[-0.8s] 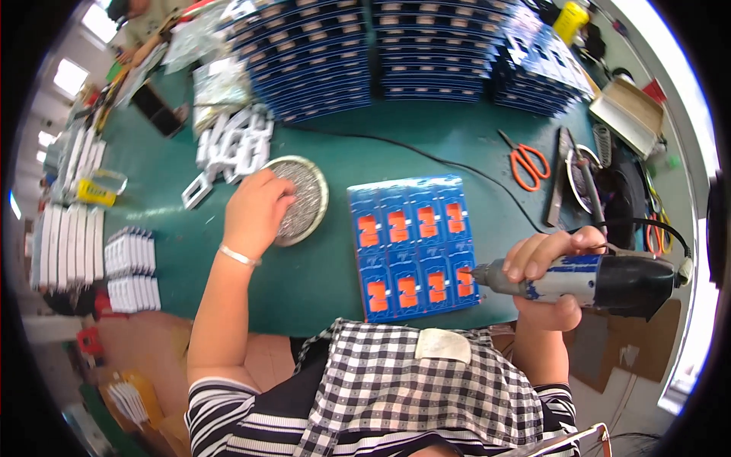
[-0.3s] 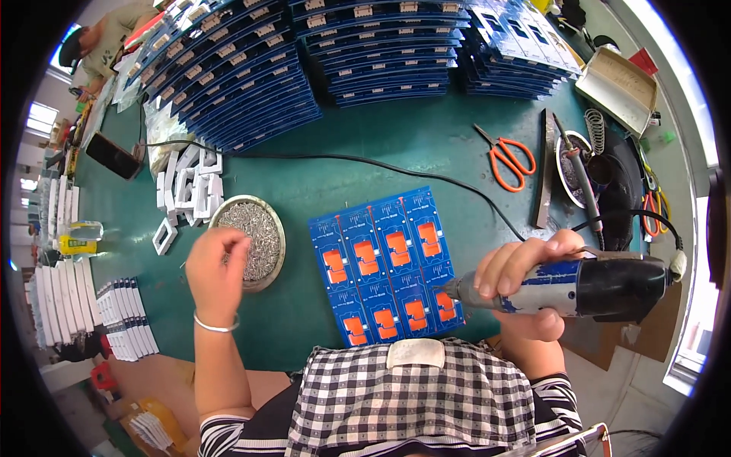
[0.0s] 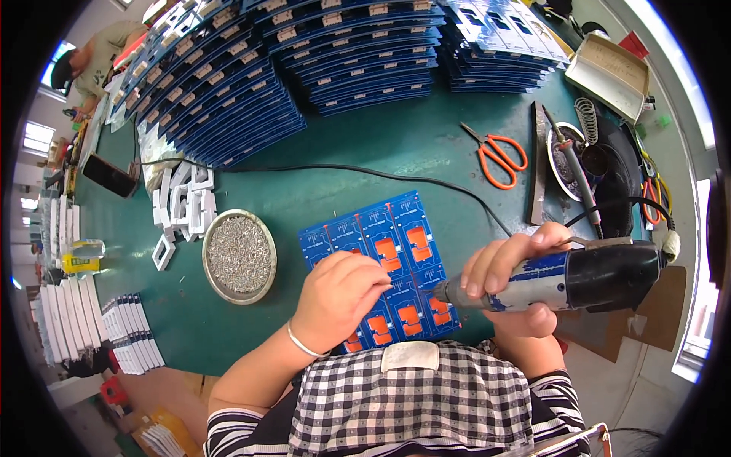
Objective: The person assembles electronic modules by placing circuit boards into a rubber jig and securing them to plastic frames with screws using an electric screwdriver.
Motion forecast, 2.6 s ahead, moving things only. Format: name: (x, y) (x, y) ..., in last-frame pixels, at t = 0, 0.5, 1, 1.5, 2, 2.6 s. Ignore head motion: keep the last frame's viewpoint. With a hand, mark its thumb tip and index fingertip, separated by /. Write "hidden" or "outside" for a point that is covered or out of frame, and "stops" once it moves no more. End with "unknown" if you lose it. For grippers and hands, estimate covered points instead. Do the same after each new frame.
electric screwdriver: (562, 280) (570, 276) (556, 286) (509, 300) (551, 272) (549, 267)
left hand: (382, 286)/(383, 278) (397, 277)/(397, 268) (404, 276)/(402, 267) (395, 279)/(393, 269) (400, 284)/(402, 268) (401, 276)/(400, 265)
right hand: (538, 319)/(536, 230) (530, 318)/(544, 229) (467, 331)/(496, 233) (402, 325)/(428, 248) (448, 320)/(480, 211) (454, 313)/(478, 212)

